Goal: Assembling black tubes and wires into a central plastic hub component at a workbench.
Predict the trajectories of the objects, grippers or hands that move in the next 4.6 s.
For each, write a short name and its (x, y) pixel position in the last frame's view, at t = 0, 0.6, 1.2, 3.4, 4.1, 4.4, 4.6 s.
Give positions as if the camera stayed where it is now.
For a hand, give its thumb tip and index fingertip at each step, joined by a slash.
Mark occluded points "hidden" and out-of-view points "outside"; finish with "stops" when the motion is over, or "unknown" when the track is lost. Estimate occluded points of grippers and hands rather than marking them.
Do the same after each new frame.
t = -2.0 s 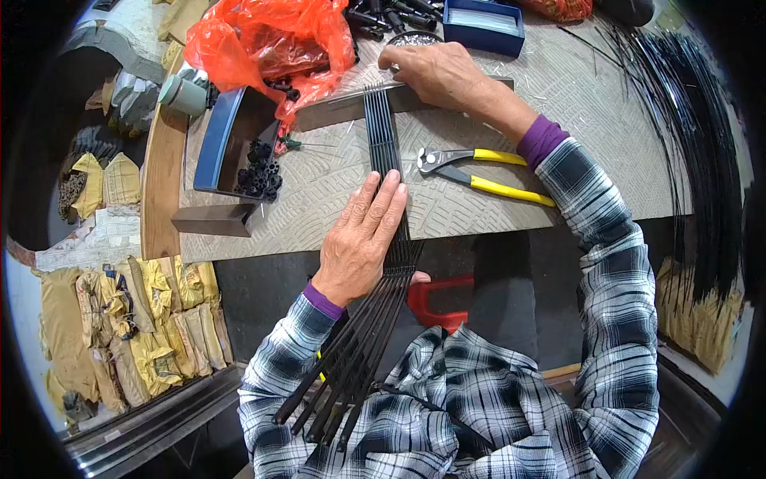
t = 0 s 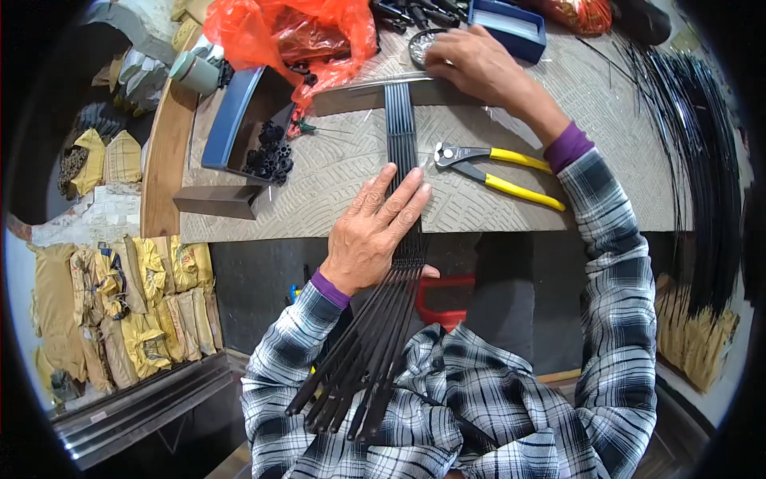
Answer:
bundle of black umbrella ribs threaded with wire: hidden (422, 219) (387, 250) (510, 375) (441, 294) (443, 313) (425, 359)
right hand: (430, 68)/(430, 62) (513, 23)/(512, 20) (571, 202)/(574, 198) outside (444, 331)/(433, 322) (440, 344)/(433, 337) (445, 374)/(435, 362)

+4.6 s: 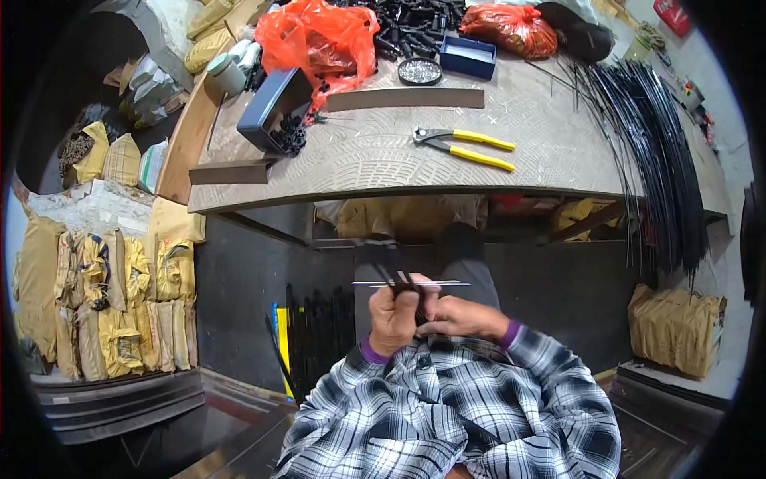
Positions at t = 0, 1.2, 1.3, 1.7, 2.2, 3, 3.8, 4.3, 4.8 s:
bundle of black umbrella ribs threaded with wire: (409, 299) (425, 310) (423, 310) (416, 302) (409, 301) (425, 325) (441, 329) (438, 328) (438, 323)
short black notched plastic hub: hidden hidden hidden hidden hidden (411, 175) (427, 223) (420, 237) (411, 222)
long black plastic runner tube: hidden hidden hidden hidden hidden (434, 156) (435, 189) (427, 202) (444, 222)
left hand: (410, 288)/(428, 285) (414, 228)/(428, 223) (411, 229)/(424, 224) (402, 223)/(413, 222) (400, 221)/(412, 221) (391, 227)/(412, 234) (439, 265)/(426, 238) (432, 257)/(423, 243) (422, 250)/(412, 232)
right hand: (429, 331)/(418, 320) (470, 147)/(441, 124) (461, 93)/(450, 87) (426, 45)/(432, 40) (373, 39)/(370, 30) (412, 165)/(403, 159) (419, 207)/(421, 205) (412, 223)/(419, 218) (472, 177)/(459, 204)

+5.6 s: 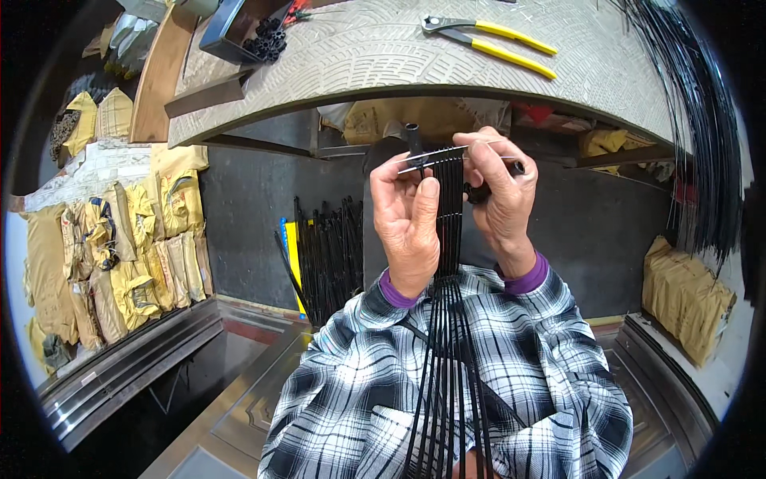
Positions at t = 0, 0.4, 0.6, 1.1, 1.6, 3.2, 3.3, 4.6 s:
bundle of black umbrella ribs threaded with wire: (446, 278) (447, 279) (444, 279) (445, 282) (445, 283) (437, 288) stops
short black notched plastic hub: (414, 144) (414, 144) (409, 147) (407, 147) (407, 149) (440, 149) (437, 155) hidden
long black plastic runner tube: (493, 183) (494, 185) (489, 190) (493, 187) (476, 187) (466, 102) (444, 124) (421, 114)
left hand: (431, 180)/(410, 156) (432, 184)/(410, 158) (430, 183)/(406, 159) (427, 184)/(406, 159) (411, 183)/(396, 161) (431, 175)/(434, 144) (430, 177)/(433, 148) (433, 170)/(426, 141)
right hand: (472, 149)/(457, 132) (447, 182)/(453, 136) (454, 181)/(448, 142) (470, 152)/(454, 140) (427, 195)/(424, 183) (485, 60)/(444, 82) (453, 75)/(423, 86) (414, 121)/(390, 78)

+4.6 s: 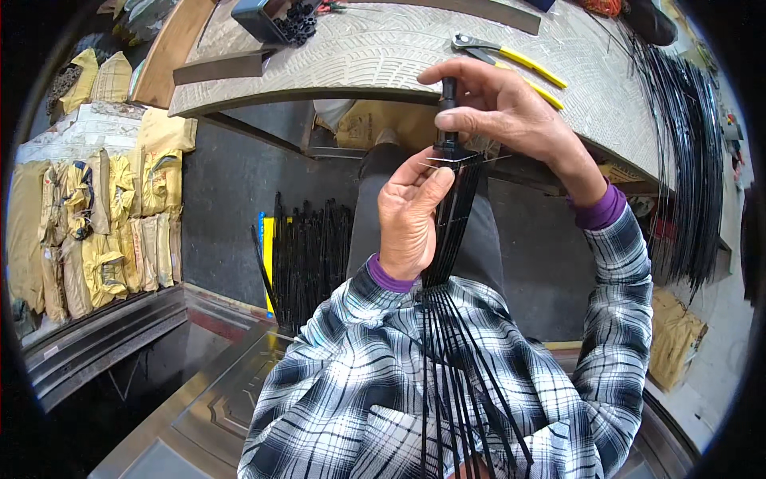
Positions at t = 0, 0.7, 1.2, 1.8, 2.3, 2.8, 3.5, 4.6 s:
long black plastic runner tube: (448, 120) (444, 119) (446, 124) (447, 129) (442, 125) (399, 127) (360, 139) (368, 143)
right hand: (442, 125)/(422, 82) (453, 128)/(422, 76) (461, 133)/(426, 87) (462, 141)/(428, 99) (455, 146)/(423, 78) (421, 174)/(441, 148) (395, 188)/(390, 187) (403, 198)/(396, 206)

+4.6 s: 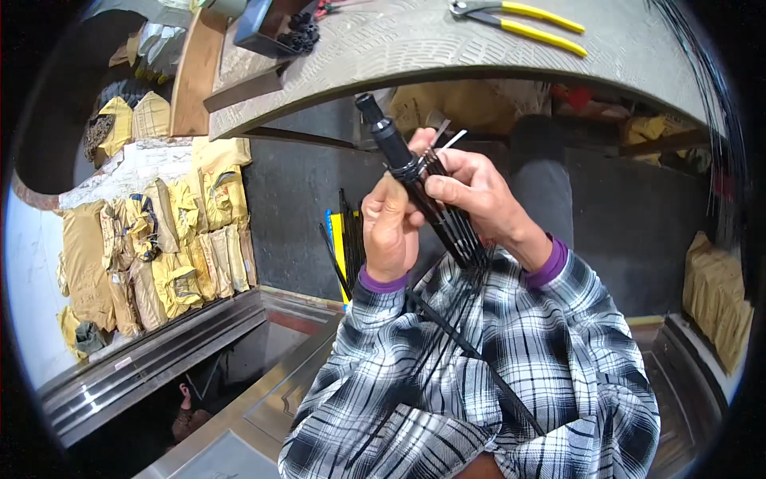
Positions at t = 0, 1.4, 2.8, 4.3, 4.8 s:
bundle of black umbrella ribs threaded with wire: (472, 261) (351, 226) (345, 247) (417, 207) (418, 231)
yellow-handled cutting pliers: (505, 17) (505, 17) (505, 17) (502, 14) (522, 203)
long black plastic runner tube: (387, 135) (323, 191) (326, 233) (429, 187) (435, 220)
left hand: (382, 182)/(407, 140) (349, 213)/(347, 184) (351, 268)/(370, 219) (460, 204)/(448, 199) (459, 223)/(442, 216)
right hand: (429, 184)/(426, 192) (375, 213)/(381, 199) (386, 249)/(395, 235) (513, 27)/(527, 15) (549, 169)/(507, 160)

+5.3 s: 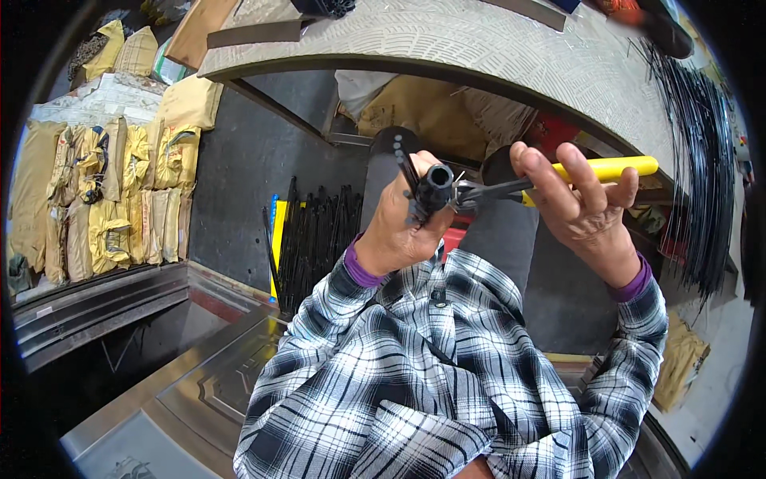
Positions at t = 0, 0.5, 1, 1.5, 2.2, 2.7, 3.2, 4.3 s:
bundle of black umbrella ribs threaded with wire: (418, 194) (424, 202) (431, 265) (431, 255) (420, 240) (381, 229) (369, 221) (368, 209)
yellow-handled cutting pliers: (529, 186) (508, 203) (524, 274) (521, 257) (509, 229) (501, 168) (487, 164) (482, 199)
long black plastic runner tube: (437, 186) (440, 193) (456, 259) (451, 251) (438, 226) (396, 212) (380, 204) (370, 190)
left hand: (457, 204)/(444, 188) (453, 205)/(445, 187) (462, 295)/(493, 238) (470, 287)/(489, 235) (475, 264)/(474, 206) (453, 232)/(419, 150) (428, 208)/(404, 151) (424, 206)/(407, 142)
right hand: (536, 161)/(513, 147) (521, 186)/(517, 189) (541, 322)/(520, 264) (545, 296)/(531, 244) (533, 250)/(519, 221) (452, 242)/(451, 193) (436, 202)/(446, 196) (498, 216)/(490, 192)

